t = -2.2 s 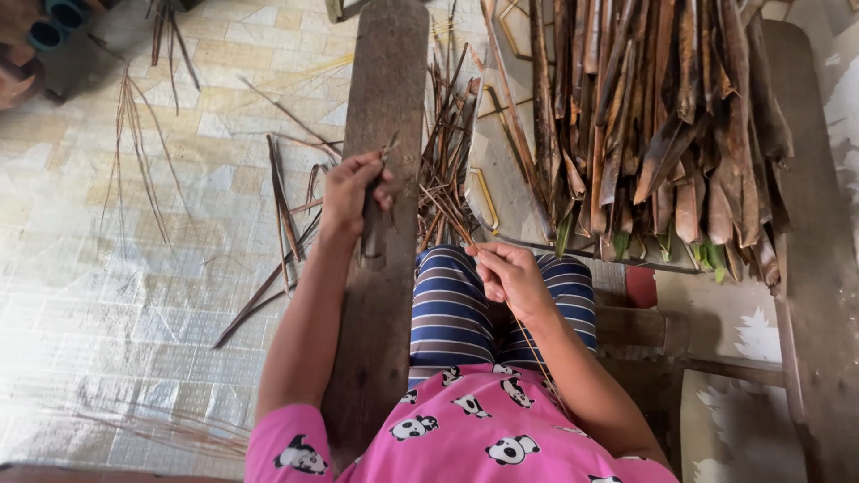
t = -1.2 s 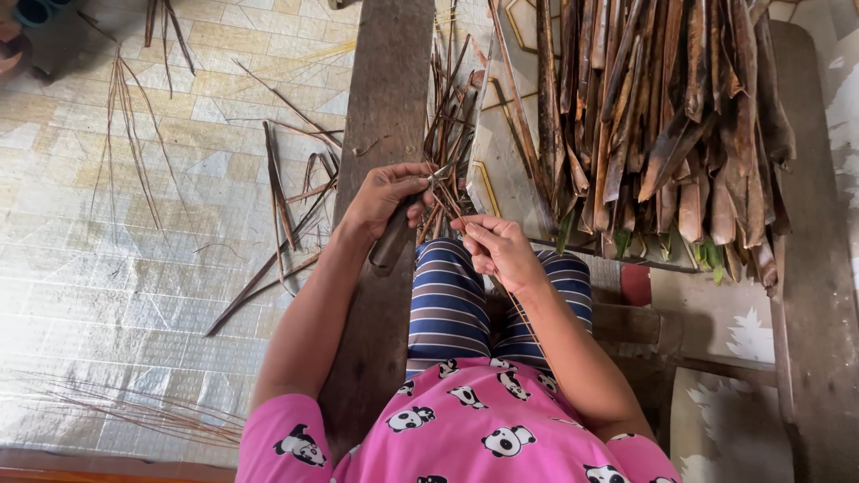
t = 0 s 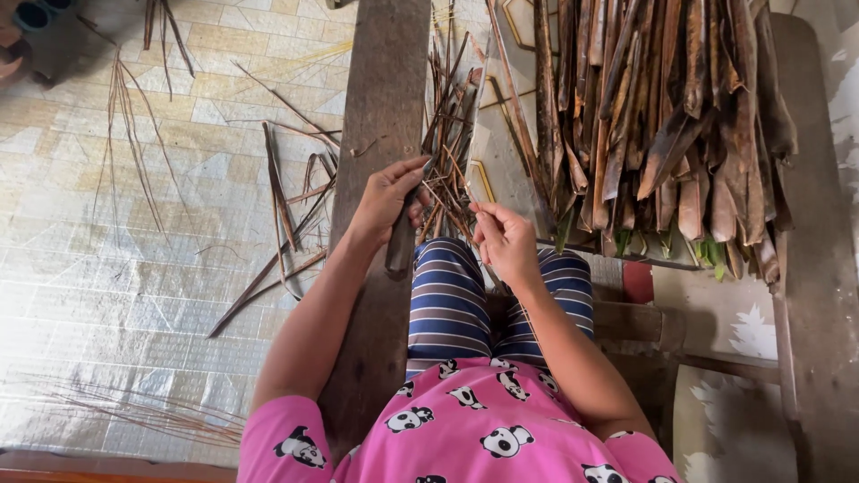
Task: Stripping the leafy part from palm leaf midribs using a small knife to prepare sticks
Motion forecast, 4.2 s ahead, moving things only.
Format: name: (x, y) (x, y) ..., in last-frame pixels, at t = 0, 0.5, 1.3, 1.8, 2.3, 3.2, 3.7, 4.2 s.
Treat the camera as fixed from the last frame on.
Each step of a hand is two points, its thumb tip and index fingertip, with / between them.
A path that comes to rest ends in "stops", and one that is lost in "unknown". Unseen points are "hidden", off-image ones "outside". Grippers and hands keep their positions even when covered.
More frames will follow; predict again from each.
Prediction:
small knife with wooden handle: (408, 219) (427, 231) (386, 200) (432, 236) (412, 220) (423, 231) (400, 220) (417, 214)
left hand: (421, 171)/(427, 161) (451, 202)/(462, 188) (386, 155)/(389, 140) (458, 207)/(468, 196) (435, 184)/(444, 176) (452, 202)/(462, 190) (421, 173)/(430, 163) (404, 155)/(429, 160)
right hand: (479, 217)/(470, 209) (477, 210)/(466, 206) (477, 238)/(464, 235) (476, 214)/(466, 208) (478, 225)/(467, 219) (479, 208)/(464, 206) (471, 224)/(458, 222) (487, 220)/(472, 215)

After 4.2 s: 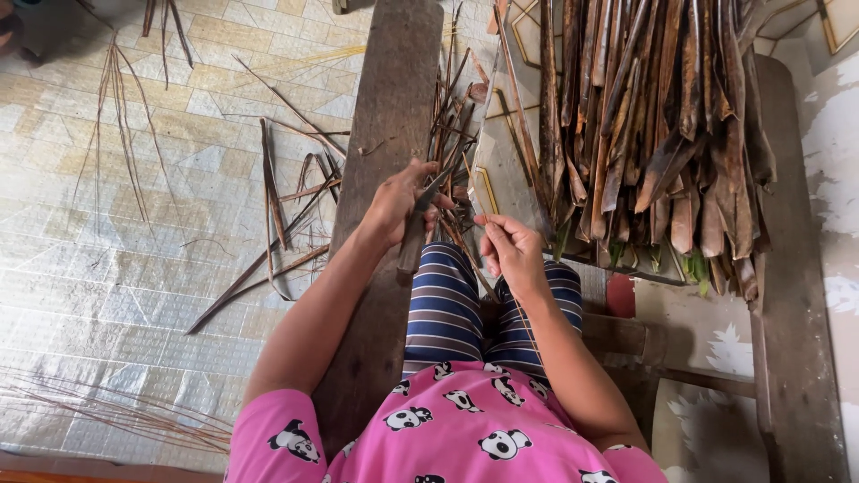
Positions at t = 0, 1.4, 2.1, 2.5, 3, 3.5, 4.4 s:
small knife with wooden handle: (421, 216) (419, 197) (440, 215) (437, 217) (341, 181) (192, 361) (219, 385)
thin stripped palm midrib: (506, 268) (566, 288) (554, 228) (636, 189) (350, 131) (144, 388) (156, 419)
left hand: (414, 158)/(436, 165) (452, 184)/(439, 187) (475, 223)/(476, 213) (470, 219)/(470, 208) (366, 142)/(362, 135) (188, 328)/(181, 337) (226, 385)/(212, 368)
right hand: (491, 226)/(477, 220) (485, 236)/(482, 230) (484, 224)/(486, 223) (486, 233)/(483, 221) (479, 245)/(476, 233) (468, 256)/(465, 241) (476, 257)/(473, 245)

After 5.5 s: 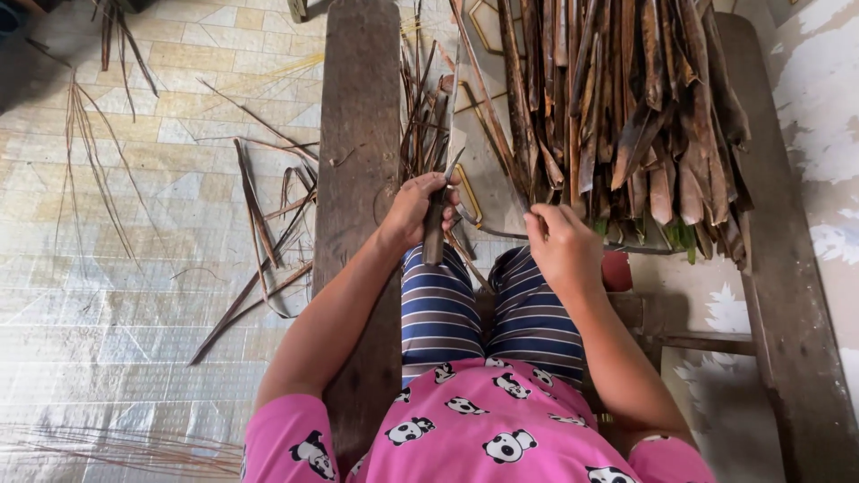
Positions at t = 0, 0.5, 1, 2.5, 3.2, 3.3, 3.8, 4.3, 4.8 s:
small knife with wooden handle: (436, 212) (431, 211) (430, 210) (444, 226) (488, 198) (487, 194) (425, 223) (411, 229) (404, 226)
long dried palm leaf with midrib: (518, 114) (515, 114) (513, 110) (519, 94) (538, 90) (539, 86) (447, 93) (379, 103) (370, 122)
narrow brown palm leaf strip: (491, 110) (489, 114) (502, 110) (461, 138) (512, 105) (512, 102) (496, 119) stops
left hand: (444, 181)/(455, 181) (438, 179)/(450, 181) (438, 178)/(449, 180) (472, 216)/(466, 221) (522, 183)/(512, 191) (521, 175)/(509, 180) (447, 183)/(446, 194) (427, 191)/(421, 205) (417, 188)/(413, 196)
right hand: (529, 215)/(535, 212) (518, 220)/(531, 206) (528, 206)/(532, 191) (546, 179)/(559, 159) (567, 195)/(584, 173) (565, 198)/(581, 176) (492, 214)/(502, 187) (442, 218)/(451, 200) (441, 207)/(438, 223)

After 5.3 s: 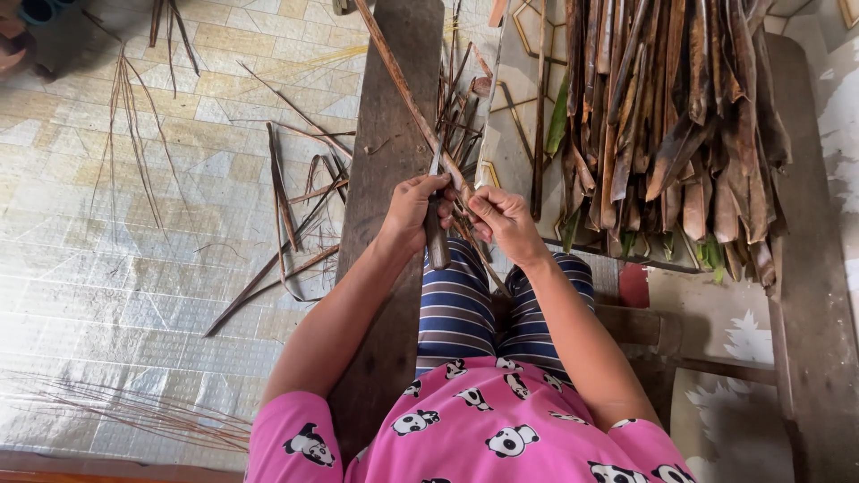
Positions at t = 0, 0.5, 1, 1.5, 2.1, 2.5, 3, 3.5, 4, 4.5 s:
small knife with wooden handle: (435, 215) (442, 215) (460, 226) (450, 228) (440, 223) (442, 224) (436, 226) (421, 216) (408, 201) (360, 158)
long dried palm leaf with midrib: (413, 107) (379, 100) (385, 94) (408, 101) (407, 116) (392, 106) (395, 104) (399, 110) (402, 118) (399, 133)
left hand: (449, 176)/(448, 184) (455, 177)/(460, 186) (473, 198)/(484, 195) (468, 196)/(475, 189) (455, 187)/(463, 188) (459, 190)/(464, 186) (456, 191)/(458, 185) (440, 179)/(444, 173) (426, 164)/(427, 157) (379, 124)/(382, 117)
right hand: (470, 197)/(470, 214) (485, 190)/(485, 209) (497, 174)/(495, 195) (482, 195)/(484, 211) (481, 231)/(493, 211) (475, 207)/(484, 196) (475, 206)/(484, 206) (478, 222)/(485, 224) (497, 245)/(506, 245) (526, 276)/(533, 280)

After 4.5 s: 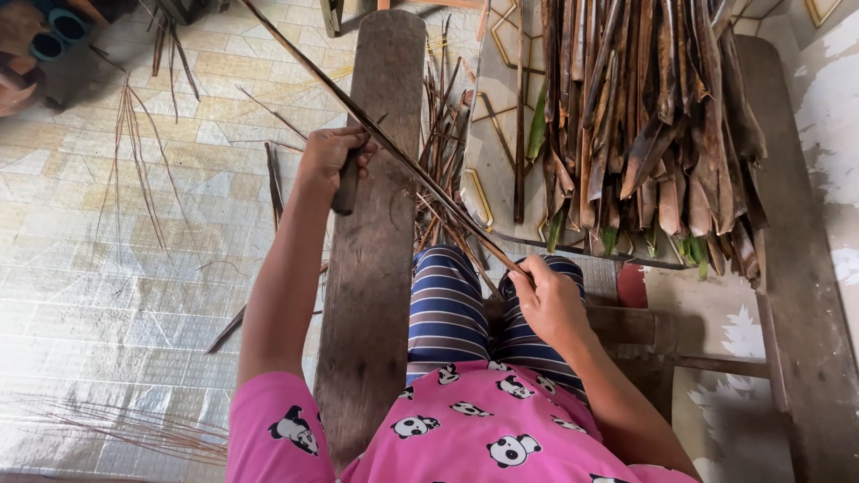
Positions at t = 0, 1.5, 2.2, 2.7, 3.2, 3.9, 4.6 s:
small knife with wooden handle: (352, 169) (289, 184) (421, 224) (431, 218) (411, 224) (408, 229) (349, 205)
long dried palm leaf with midrib: (387, 144) (446, 163) (410, 127) (408, 121) (392, 108) (377, 131) (305, 118)
curled dried leaf blade strip: hidden (360, 143) (347, 130) (380, 141) (392, 147) (412, 178) (382, 191)
left hand: (368, 136)/(371, 129) (285, 134)/(291, 145) (441, 205)/(440, 211) (444, 207)/(440, 213) (426, 202)/(428, 206) (417, 201)/(410, 209) (369, 195)/(369, 185)
right hand: (514, 277)/(521, 280) (529, 298)/(527, 305) (445, 225)/(442, 236) (448, 214)/(449, 225) (462, 210)/(455, 213) (478, 218)/(467, 224) (454, 224)/(442, 226)

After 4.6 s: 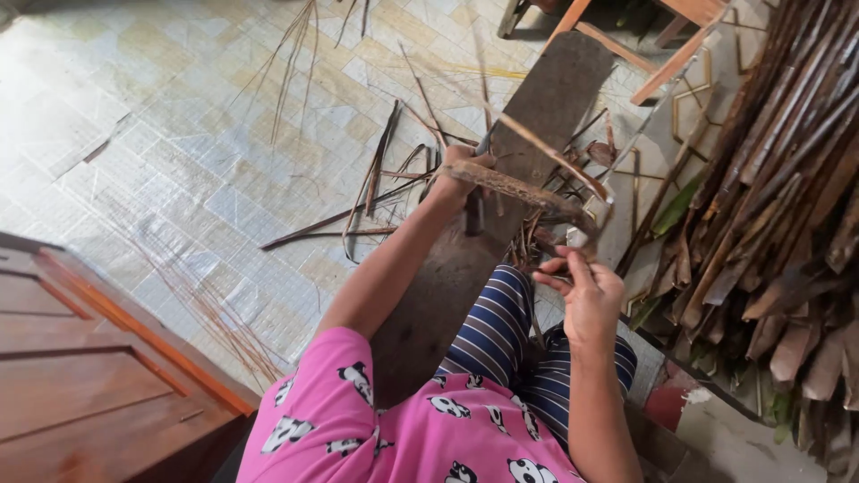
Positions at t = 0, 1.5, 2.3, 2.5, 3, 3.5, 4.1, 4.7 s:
small knife with wooden handle: (474, 188) (537, 259) (537, 280) (530, 257) (529, 235) (533, 245) (532, 250) (532, 252)
long dried palm leaf with midrib: (483, 94) (580, 159) (640, 193) (649, 231) (580, 250) (583, 270) (582, 234) (580, 233)
left hand: (499, 188)/(500, 180) (577, 249)/(570, 252) (580, 289)/(564, 293) (572, 234)/(573, 244) (554, 204)/(568, 192) (560, 224)/(576, 214) (562, 233)/(575, 223) (566, 235)/(575, 225)
right hand: (575, 254)/(561, 251) (602, 136)/(589, 143) (643, 139)/(641, 142) (657, 183)/(654, 184) (586, 292)/(583, 289) (587, 254)/(578, 251) (581, 239)/(580, 241) (581, 235)/(583, 232)

